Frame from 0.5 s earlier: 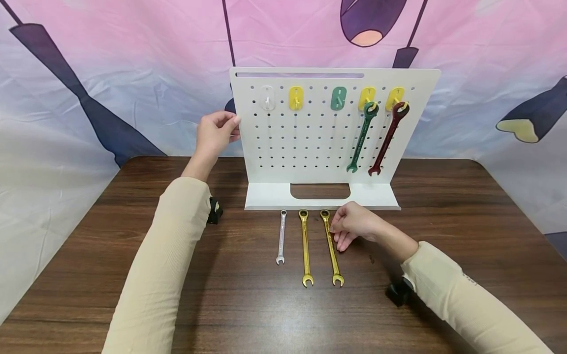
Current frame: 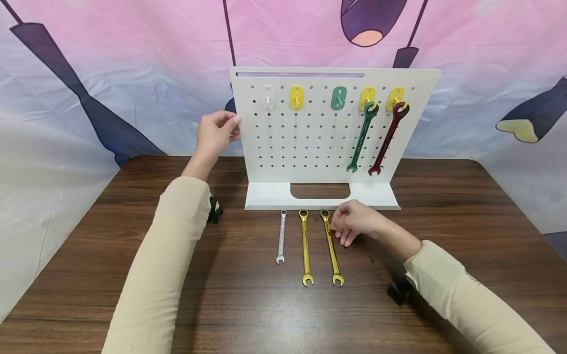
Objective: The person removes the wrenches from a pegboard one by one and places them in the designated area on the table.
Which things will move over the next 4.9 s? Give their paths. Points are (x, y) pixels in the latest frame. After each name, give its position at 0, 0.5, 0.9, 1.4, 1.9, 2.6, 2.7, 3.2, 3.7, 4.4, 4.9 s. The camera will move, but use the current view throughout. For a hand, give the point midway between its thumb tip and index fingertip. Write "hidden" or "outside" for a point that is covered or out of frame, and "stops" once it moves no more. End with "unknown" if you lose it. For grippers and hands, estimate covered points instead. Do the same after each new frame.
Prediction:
right hand: (326, 228) (327, 223) (330, 217) (335, 205) (338, 184) (358, 151) (360, 146) (361, 131) (360, 127) (359, 130) (361, 133)

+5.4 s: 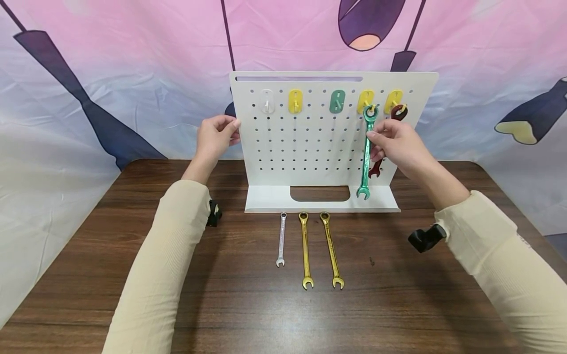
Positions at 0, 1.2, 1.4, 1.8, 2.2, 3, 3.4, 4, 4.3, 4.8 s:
green wrench: (367, 152) (371, 150) (372, 151) (369, 156) (368, 170) (361, 215) (360, 231) (358, 247) (358, 251) (359, 251)
right hand: (361, 136) (365, 130) (365, 131) (364, 136) (360, 151) (353, 196) (350, 213) (346, 229) (346, 233) (349, 234)

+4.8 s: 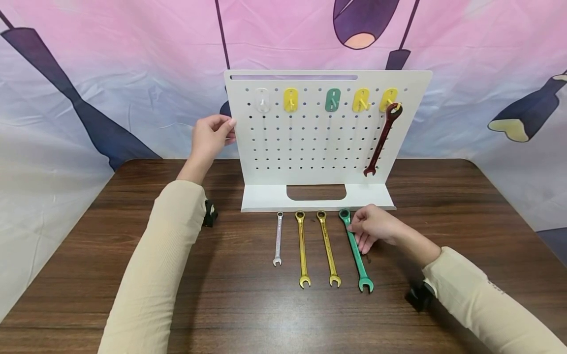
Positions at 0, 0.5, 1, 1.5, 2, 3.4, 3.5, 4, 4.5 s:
right hand: (345, 233) (347, 232) (346, 228) (348, 213) (356, 197) (382, 137) (381, 134) stops

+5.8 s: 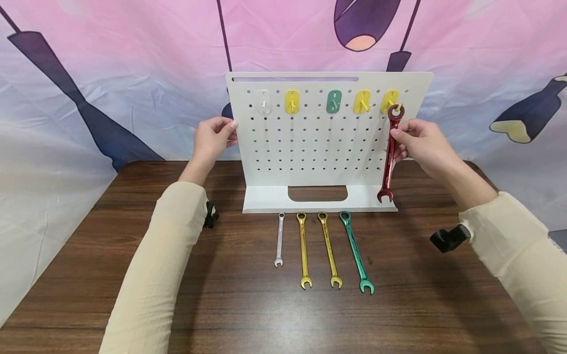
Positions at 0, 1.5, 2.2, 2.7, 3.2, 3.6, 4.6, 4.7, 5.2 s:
dark red wrench: (391, 153) (392, 155) (392, 178) (390, 203) (387, 224) (386, 235) (385, 254) stops
right hand: (385, 134) (387, 134) (384, 158) (382, 182) (378, 203) (375, 215) (371, 234) stops

